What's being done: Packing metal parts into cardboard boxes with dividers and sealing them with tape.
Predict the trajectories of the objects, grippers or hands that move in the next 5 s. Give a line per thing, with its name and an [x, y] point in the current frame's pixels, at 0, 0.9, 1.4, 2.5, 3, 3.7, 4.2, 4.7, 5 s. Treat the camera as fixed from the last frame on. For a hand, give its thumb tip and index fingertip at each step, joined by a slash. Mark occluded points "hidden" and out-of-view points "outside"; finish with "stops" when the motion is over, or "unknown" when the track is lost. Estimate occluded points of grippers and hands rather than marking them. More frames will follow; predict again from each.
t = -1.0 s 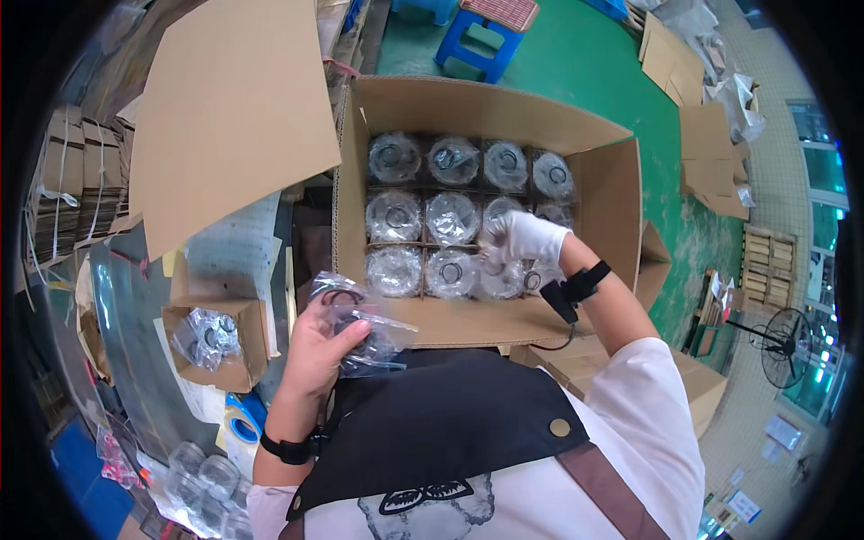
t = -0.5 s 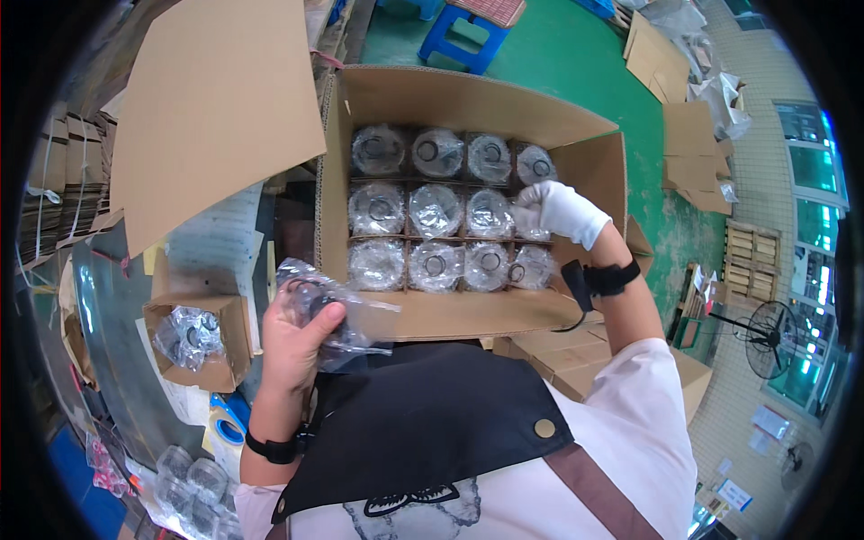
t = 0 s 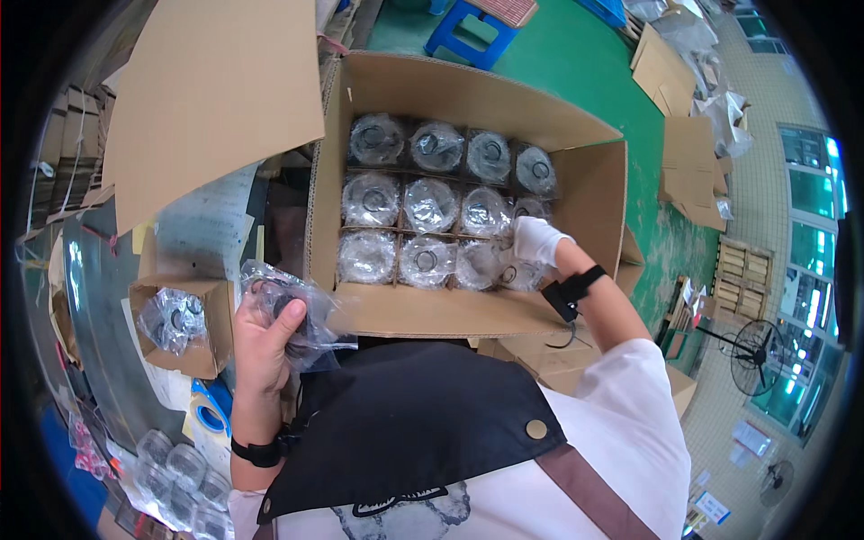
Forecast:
bunch of bagged metal rings: [297, 315] [276, 313] [167, 315] [173, 321] stops
flat cardboard sheet: [216, 97] [216, 97] [216, 97] [504, 173] [466, 207] hidden hidden hidden hidden
large cardboard box: [462, 202] [462, 202] [462, 202] [462, 202] [462, 202] [477, 171] [431, 195] [398, 192] [355, 187]
left hand: [298, 303]/[286, 281] [269, 306]/[258, 287] [164, 327]/[139, 319] [238, 140]/[252, 92] [306, 186]/[331, 184] [376, 283]/[375, 250] [448, 259]/[444, 224] [371, 227]/[343, 196] [261, 277]/[231, 264]
right hand: [497, 260]/[510, 250] [496, 271]/[505, 260] [468, 195]/[468, 176] [656, 268]/[655, 241] [618, 275]/[631, 256] [557, 237]/[524, 205] [496, 223]/[506, 174] [303, 384]/[283, 379] [264, 429]/[233, 419]

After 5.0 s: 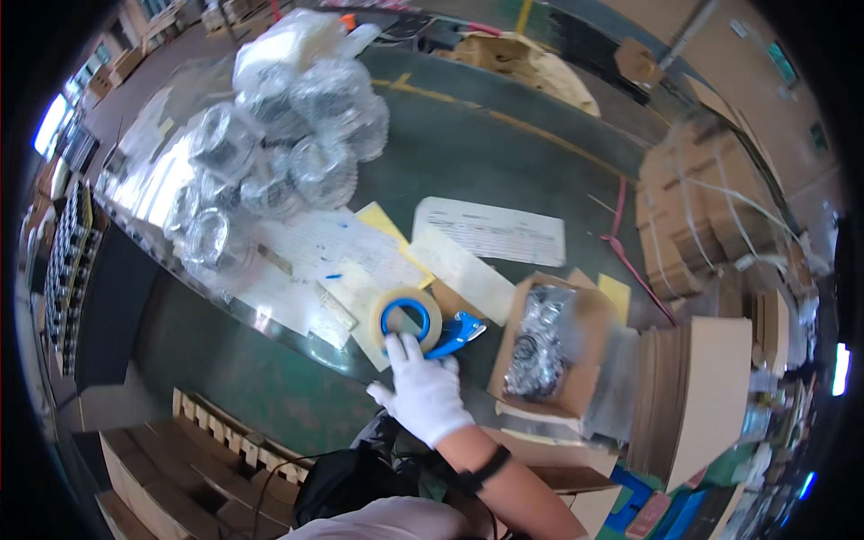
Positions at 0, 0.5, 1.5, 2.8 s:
large cardboard box: [560, 479] [560, 504] [513, 518] [513, 518]
blue tape dispenser: [424, 325] [426, 393] outside [551, 539]
left hand: [511, 391]/[530, 361] [483, 376]/[504, 345] outside [572, 483]/[563, 451]
right hand: [379, 383]/[397, 337] [448, 397]/[468, 382] outside outside

